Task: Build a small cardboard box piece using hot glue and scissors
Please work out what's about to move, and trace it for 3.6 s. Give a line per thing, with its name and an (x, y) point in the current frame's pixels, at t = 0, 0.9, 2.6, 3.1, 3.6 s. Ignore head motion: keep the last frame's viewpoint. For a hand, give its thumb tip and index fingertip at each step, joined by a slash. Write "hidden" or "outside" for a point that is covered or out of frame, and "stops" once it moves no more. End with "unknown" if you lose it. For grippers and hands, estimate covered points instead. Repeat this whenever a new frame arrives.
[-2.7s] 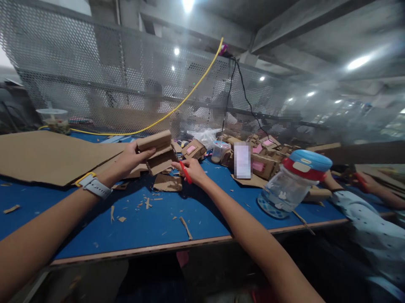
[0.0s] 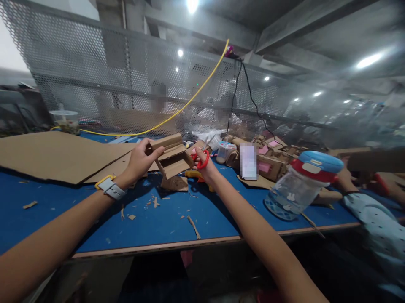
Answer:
small cardboard box piece: (171, 157) (180, 161) (182, 162) (179, 159) (180, 159)
left hand: (166, 149)/(156, 149) (176, 160)/(178, 158) (175, 171)/(179, 168) (172, 165)/(173, 167) (170, 162)/(171, 163)
right hand: (193, 144)/(193, 155) (192, 154)/(189, 156) unknown

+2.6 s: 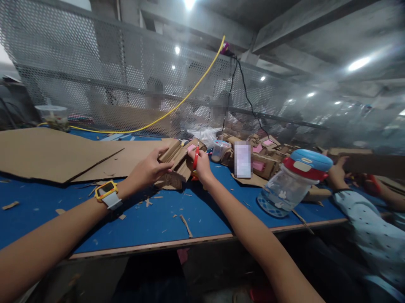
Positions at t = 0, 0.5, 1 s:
left hand: (169, 169)/(173, 166) (165, 163)/(167, 164) (164, 160)/(165, 160)

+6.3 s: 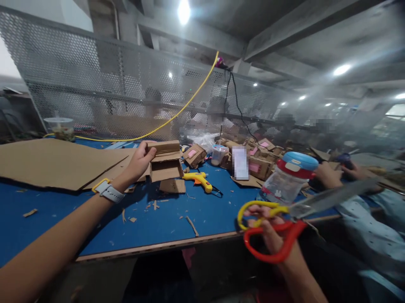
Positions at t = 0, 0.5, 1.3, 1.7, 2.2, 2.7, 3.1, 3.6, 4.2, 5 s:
small cardboard box piece: (165, 162) (161, 152) (159, 153) (159, 154) (161, 152) (146, 150) (138, 147) (146, 151) stops
large red and yellow scissors: (292, 217) (215, 183) (192, 183) (193, 184) (192, 176) (173, 165) (166, 162) (173, 168) stops
left hand: (159, 149)/(157, 146) (149, 141)/(146, 133) (147, 142)/(143, 133) (147, 142)/(144, 134) (153, 147)/(150, 140) (138, 144)/(136, 138) (132, 140)/(127, 132) (137, 143)/(134, 135) (138, 143)/(136, 135) (136, 142)/(137, 132)
right hand: (266, 217)/(263, 218) (204, 193)/(199, 187) (182, 195)/(193, 203) (183, 194)/(195, 204) (187, 184)/(201, 192) (172, 174)/(186, 170) (160, 175)/(178, 166) (165, 180)/(181, 170) (169, 174)/(182, 173) (168, 178)/(175, 174)

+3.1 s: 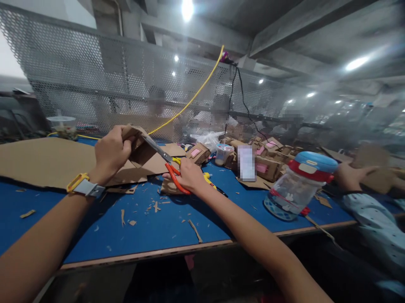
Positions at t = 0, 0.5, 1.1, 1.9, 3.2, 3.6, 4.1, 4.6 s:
small cardboard box piece: (139, 146) (146, 150) (146, 150) (145, 147) stops
large red and yellow scissors: (168, 162) (175, 168) stops
left hand: (132, 138)/(126, 130) (137, 141)/(134, 133) (138, 141)/(136, 132) (135, 140)/(137, 130) (137, 140)/(135, 130) stops
right hand: (161, 175)/(179, 165) (166, 180)/(183, 169) (171, 174)/(184, 173) (169, 178)/(176, 174) (168, 178)/(184, 178) (171, 178)/(184, 181) (171, 180)/(183, 183) (169, 177)/(181, 176)

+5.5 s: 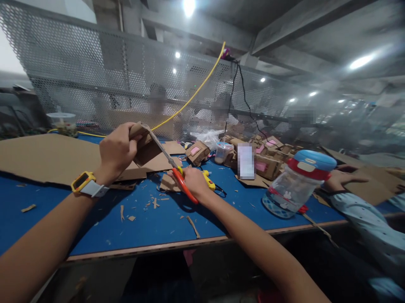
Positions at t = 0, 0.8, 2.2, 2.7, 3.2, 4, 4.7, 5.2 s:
left hand: (138, 135)/(138, 125) (136, 135)/(134, 126) (136, 136)/(131, 125) (136, 136)/(133, 126) (137, 136)/(133, 126) (134, 134)/(132, 123) (132, 131)/(129, 119) (131, 134)/(128, 120)
right hand: (168, 175)/(181, 179) (167, 176)/(176, 177) (166, 174)/(180, 169) (167, 173)/(183, 174) (168, 174)/(183, 175) (167, 180)/(175, 177) (164, 183)/(175, 169) (158, 182)/(171, 170)

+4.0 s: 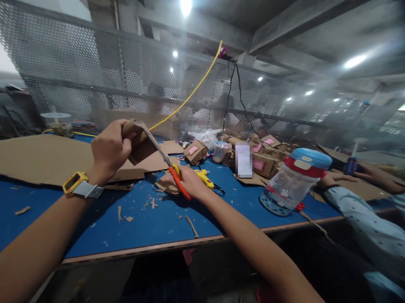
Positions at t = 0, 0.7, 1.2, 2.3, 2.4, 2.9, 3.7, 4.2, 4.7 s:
small cardboard box piece: (140, 142) (138, 139) (137, 139) (144, 143) (145, 145) (148, 149) (138, 145) (139, 145) (132, 141)
left hand: (131, 134)/(128, 123) (129, 130)/(125, 119) (128, 133)/(124, 119) (135, 135)/(130, 124) (137, 137)/(132, 126) (142, 139)/(139, 131) (136, 135)/(131, 127) (135, 134)/(131, 127) (127, 130)/(123, 121)
right hand: (165, 180)/(173, 177) (162, 183)/(173, 169) (156, 182)/(168, 170) (159, 183)/(169, 172) (160, 183)/(169, 171) (162, 175)/(170, 176) (162, 177)/(173, 177) (162, 177)/(175, 177) (163, 173)/(176, 179)

